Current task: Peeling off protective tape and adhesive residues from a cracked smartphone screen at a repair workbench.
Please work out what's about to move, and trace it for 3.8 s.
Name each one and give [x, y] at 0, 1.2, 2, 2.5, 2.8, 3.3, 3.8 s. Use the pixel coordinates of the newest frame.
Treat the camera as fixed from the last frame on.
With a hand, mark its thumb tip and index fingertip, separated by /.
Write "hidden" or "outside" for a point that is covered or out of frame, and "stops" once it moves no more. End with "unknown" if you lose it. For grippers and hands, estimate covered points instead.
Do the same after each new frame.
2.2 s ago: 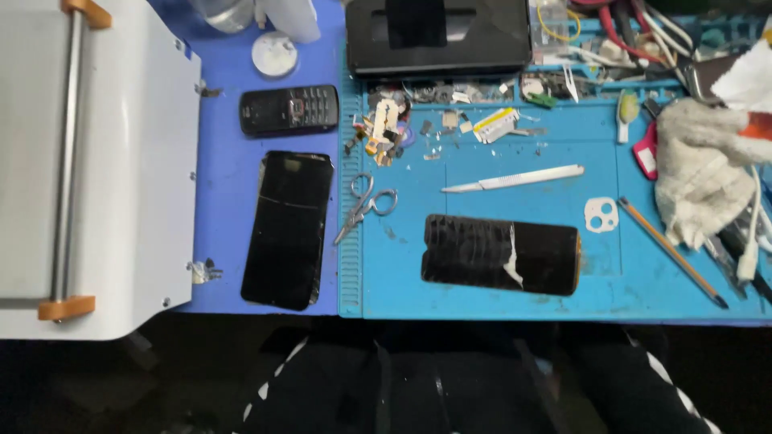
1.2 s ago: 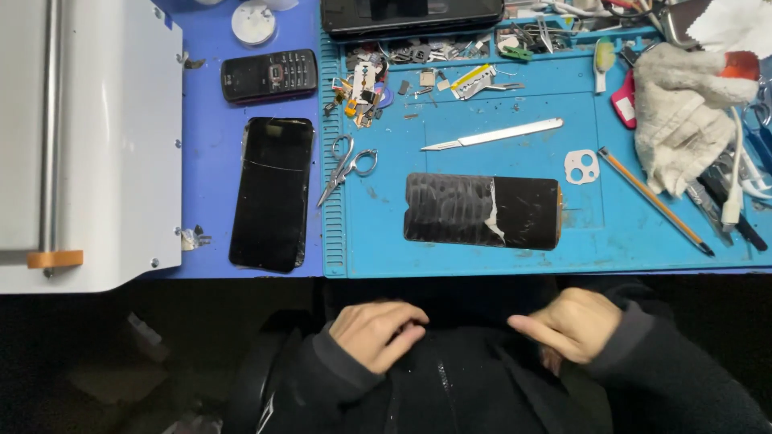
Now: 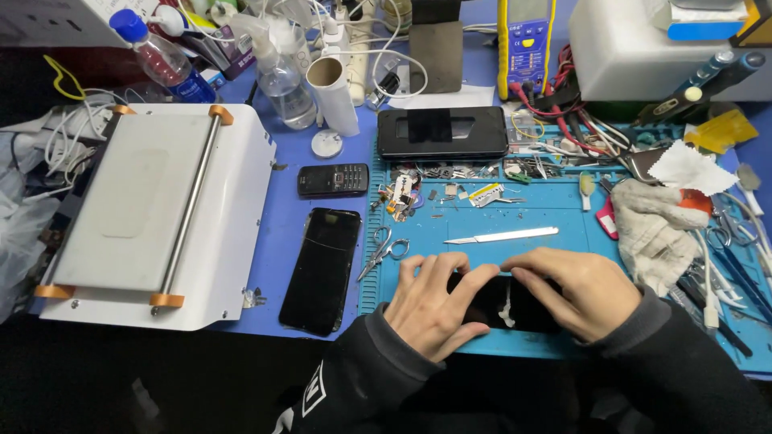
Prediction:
black phone display panel with adhesive film: [502, 301] [445, 263] [439, 258] [440, 251] [442, 274] [439, 286] [432, 273]
whitish strip of adhesive residue: [507, 309] hidden [467, 259] [471, 265] [473, 273] [469, 284] [465, 274]
left hand: [483, 334]/[489, 269] [478, 258]/[464, 215] [486, 270]/[456, 217] [449, 242]/[449, 213] [461, 260]/[458, 225] [489, 295]/[458, 227] [455, 271]/[443, 223]
right hand: [522, 276]/[510, 263] [475, 264]/[484, 257] [478, 276]/[481, 266] [487, 266]/[489, 261] [487, 262]/[491, 240] [480, 271]/[478, 251] [479, 271]/[481, 263]

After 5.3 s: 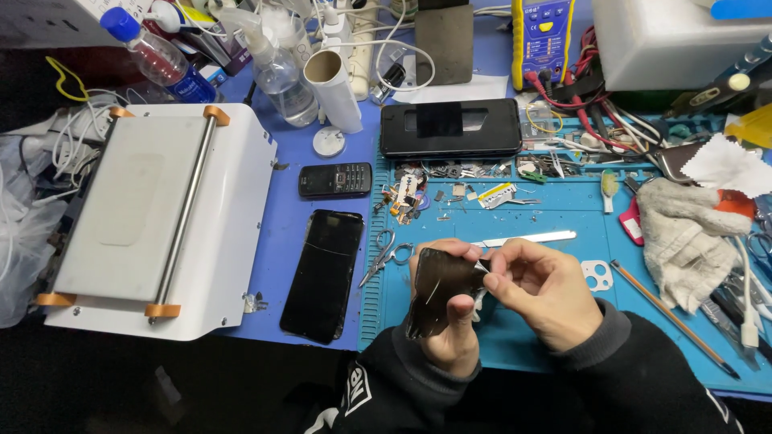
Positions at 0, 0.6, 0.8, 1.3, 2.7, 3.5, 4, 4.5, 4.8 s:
black phone display panel with adhesive film: [444, 287] [467, 297] [459, 298] [453, 287] [454, 292] [449, 282] [475, 303] [460, 292] [455, 287]
whitish strip of adhesive residue: [481, 271] [488, 266] [490, 264] [483, 270] [488, 277] [482, 264] [492, 310] [492, 285] [491, 270]
left hand: [461, 301]/[460, 250] [505, 312]/[484, 257] [496, 314]/[478, 254] [479, 290]/[466, 249] [497, 304]/[475, 259] [501, 289]/[467, 245] [532, 318]/[487, 257] [508, 306]/[481, 256] [491, 296]/[478, 254]
right hand: [488, 282]/[493, 275] [497, 277]/[501, 261] [493, 278]/[494, 273] [494, 276]/[501, 278] [499, 276]/[505, 276] [503, 268]/[496, 260] [498, 278]/[504, 272] stops

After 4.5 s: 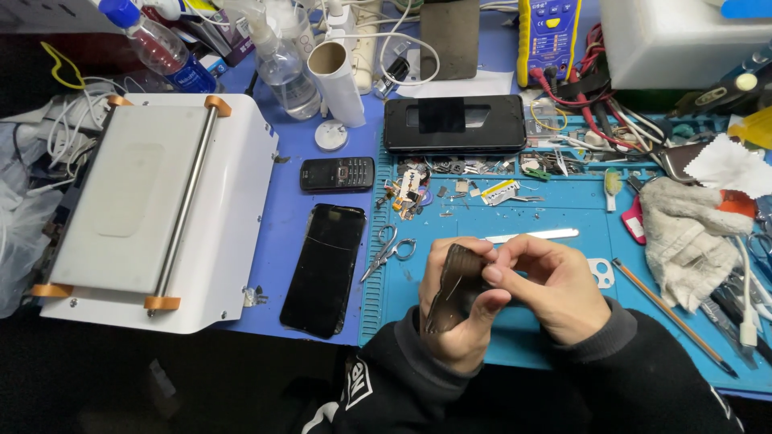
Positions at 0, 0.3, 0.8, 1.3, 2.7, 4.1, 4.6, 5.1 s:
black phone display panel with adhesive film: [461, 287] [456, 282] [455, 274] [455, 280] [453, 262] [447, 262] [453, 271] [454, 271]
whitish strip of adhesive residue: [491, 281] [491, 266] [490, 260] hidden [481, 279] [477, 280] [487, 254] [484, 273]
left hand: [510, 301]/[483, 251] [493, 292]/[479, 249] [493, 281]/[480, 245] [500, 286]/[471, 237] [440, 277]/[471, 233] [459, 280]/[460, 231] [484, 292]/[465, 231] [473, 280]/[461, 228]
right hand: [496, 273]/[497, 269] [495, 271]/[501, 271] [497, 269]/[505, 266] [499, 266]/[497, 250] [492, 265]/[502, 263] [495, 271]/[491, 264] [491, 271]/[495, 250] [490, 269]/[490, 263]

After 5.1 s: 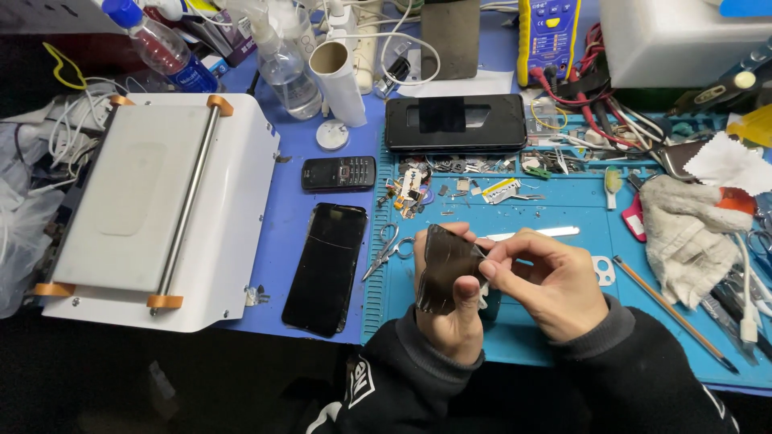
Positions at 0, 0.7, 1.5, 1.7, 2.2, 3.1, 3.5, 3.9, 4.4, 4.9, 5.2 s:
black phone display panel with adhesive film: [454, 272] [460, 279] [453, 273] [455, 277] [458, 280] [453, 255] [453, 249] [455, 251] [450, 241] [440, 246] [449, 252]
whitish strip of adhesive residue: [484, 275] [487, 258] [486, 253] [485, 254] [483, 257] [475, 273] [480, 271] [474, 276] [468, 273] stops
left hand: [473, 281]/[460, 229] [505, 286]/[468, 232] [502, 283]/[463, 229] [509, 283]/[462, 229] [503, 293]/[466, 233] [447, 256]/[461, 215] [453, 267]/[481, 212] [435, 274]/[484, 211] [404, 250]/[480, 218] [384, 242]/[470, 220] [428, 287]/[472, 219]
right hand: [489, 270]/[489, 264] [492, 283]/[497, 261] [503, 270]/[504, 248] [506, 269]/[509, 255] [493, 287]/[495, 255] [482, 279]/[489, 269] [484, 272]/[491, 262] [484, 273]/[487, 261] [483, 274]/[485, 264] [480, 278]/[485, 263] [483, 280]/[476, 263]

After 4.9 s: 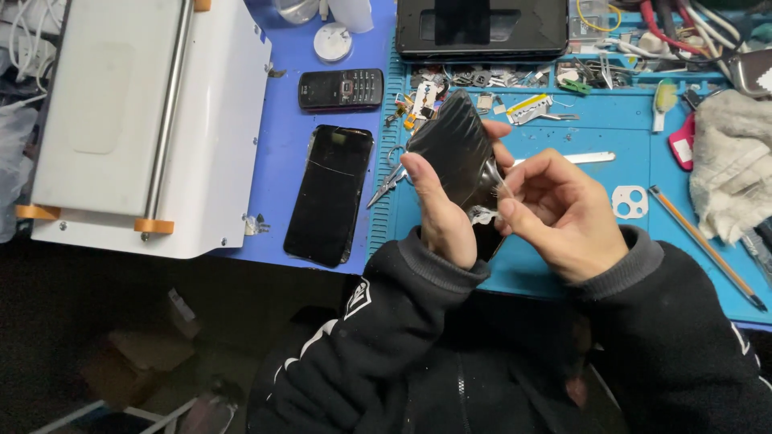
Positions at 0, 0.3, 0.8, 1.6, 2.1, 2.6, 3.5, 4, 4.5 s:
black phone display panel with adhesive film: [463, 166] [477, 171] [498, 185] [483, 180] [488, 185] [471, 184] [484, 175] [458, 172] [463, 173]
whitish strip of adhesive residue: [492, 203] [490, 201] [500, 191] [498, 190] [502, 195] [501, 198] [510, 198] [499, 201] [506, 206]
left hand: [398, 160]/[501, 136] [452, 210]/[506, 132] [493, 237]/[520, 133] [456, 229]/[501, 125] [487, 244]/[521, 129] [426, 234]/[507, 134] [435, 214]/[510, 131] [391, 181]/[490, 139] [403, 208]/[495, 142]
right hand: [506, 205]/[513, 189] [508, 208]/[502, 189] [501, 216]/[506, 214] [510, 214]/[509, 196] [504, 221]/[504, 208] [500, 228]/[512, 223] [498, 227]/[515, 205] [496, 229]/[500, 202] [501, 235]/[505, 206]

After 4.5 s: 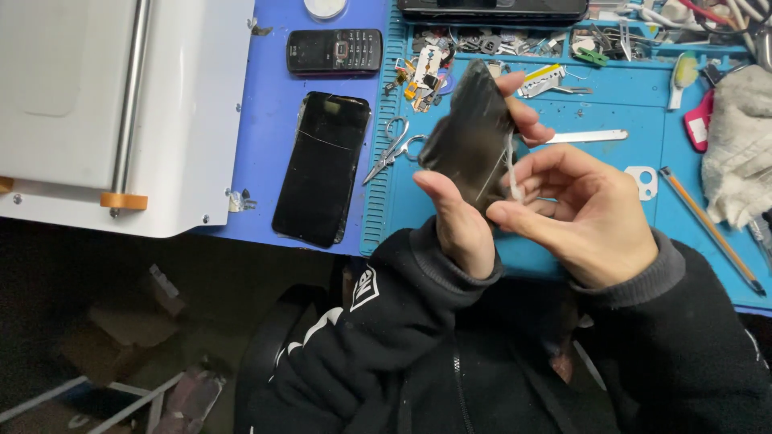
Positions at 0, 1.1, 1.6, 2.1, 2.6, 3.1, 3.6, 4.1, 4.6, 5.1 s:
black phone display panel with adhesive film: [472, 142] [493, 146] [508, 162] [465, 164] [476, 156] [470, 148] [498, 167] [505, 149] [505, 105] [483, 116]
whitish strip of adhesive residue: [513, 181] [528, 182] [523, 174] [496, 192] [499, 197] [508, 169] [524, 191] [536, 175] [523, 162] [517, 163]
left hand: [403, 183]/[508, 106] [424, 190]/[525, 93] [476, 230]/[545, 84] [415, 216]/[497, 88] [389, 194]/[488, 72] [398, 191]/[498, 87] [478, 254]/[514, 102] [468, 208]/[511, 68] [482, 172]/[542, 93] [448, 158]/[499, 64]
right hand: [507, 214]/[512, 180] [510, 213]/[527, 199] [510, 218]/[519, 195] [493, 232]/[493, 202] [503, 244]/[495, 206] [518, 196]/[519, 160] [507, 214]/[525, 190] [525, 190]/[547, 178] [508, 174]/[531, 166] [501, 193]/[518, 166]

